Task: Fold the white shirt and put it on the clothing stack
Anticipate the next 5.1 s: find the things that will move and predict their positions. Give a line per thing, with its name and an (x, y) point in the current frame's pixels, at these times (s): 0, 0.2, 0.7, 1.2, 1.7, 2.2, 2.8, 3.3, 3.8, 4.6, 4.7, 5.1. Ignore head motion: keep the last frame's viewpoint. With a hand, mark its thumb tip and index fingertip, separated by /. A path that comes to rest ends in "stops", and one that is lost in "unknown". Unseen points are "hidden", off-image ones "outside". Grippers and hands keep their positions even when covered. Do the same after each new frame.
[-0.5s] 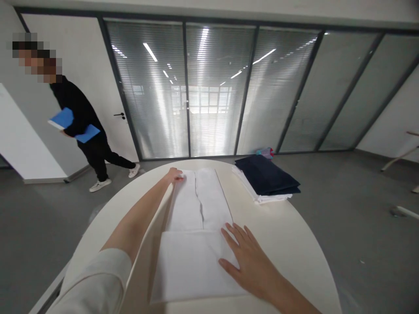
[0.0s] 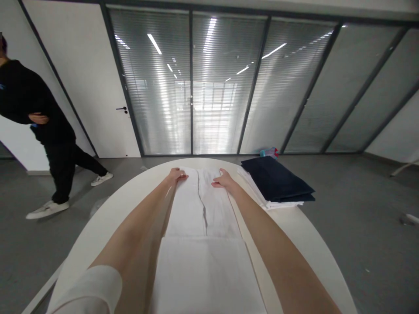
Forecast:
white shirt: (204, 237) (204, 238) (205, 229) (205, 236) (204, 235) (205, 239) (205, 239) (204, 238) (205, 238) (208, 243) stops
left hand: (185, 167)/(186, 169) (188, 167)/(188, 168) (191, 163)/(188, 158) (187, 190)/(184, 185) (188, 198)/(185, 186) (190, 201)/(188, 190) (191, 205)/(191, 191) (192, 205)/(190, 193) (199, 196)/(201, 189) (197, 205)/(199, 196) (199, 199)/(202, 194) (195, 196)/(195, 190)
right hand: (212, 179)/(219, 169) (210, 175)/(218, 168) (214, 165)/(220, 162) (225, 198)/(225, 192) (224, 202)/(223, 201) (224, 206)/(225, 205) (225, 207)/(225, 206) (225, 209)/(224, 209) (201, 195)/(201, 190) (209, 199)/(210, 191) (206, 194)/(206, 187) (220, 193)/(227, 187)

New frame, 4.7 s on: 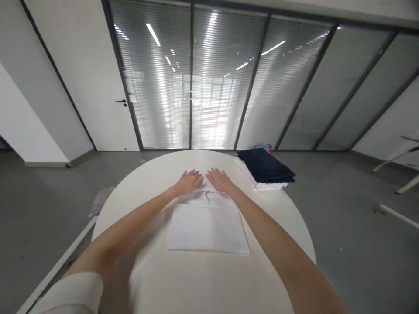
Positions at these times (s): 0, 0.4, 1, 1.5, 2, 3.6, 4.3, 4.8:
white shirt: (208, 215) (209, 215) (209, 211) (209, 212) (210, 212) (207, 216) (211, 218) (213, 224)
left hand: (201, 182)/(203, 178) (198, 179)/(197, 175) (187, 177)/(183, 166) (184, 199)/(186, 192) (183, 205)/(192, 191) (181, 194)/(189, 193) (197, 222)/(200, 204) (192, 234)/(206, 237)
right hand: (207, 178)/(207, 173) (219, 178)/(225, 173) (226, 183)/(229, 170) (235, 199)/(233, 191) (238, 202)/(227, 193) (232, 193)/(225, 188) (223, 199)/(223, 196) (234, 214)/(234, 210)

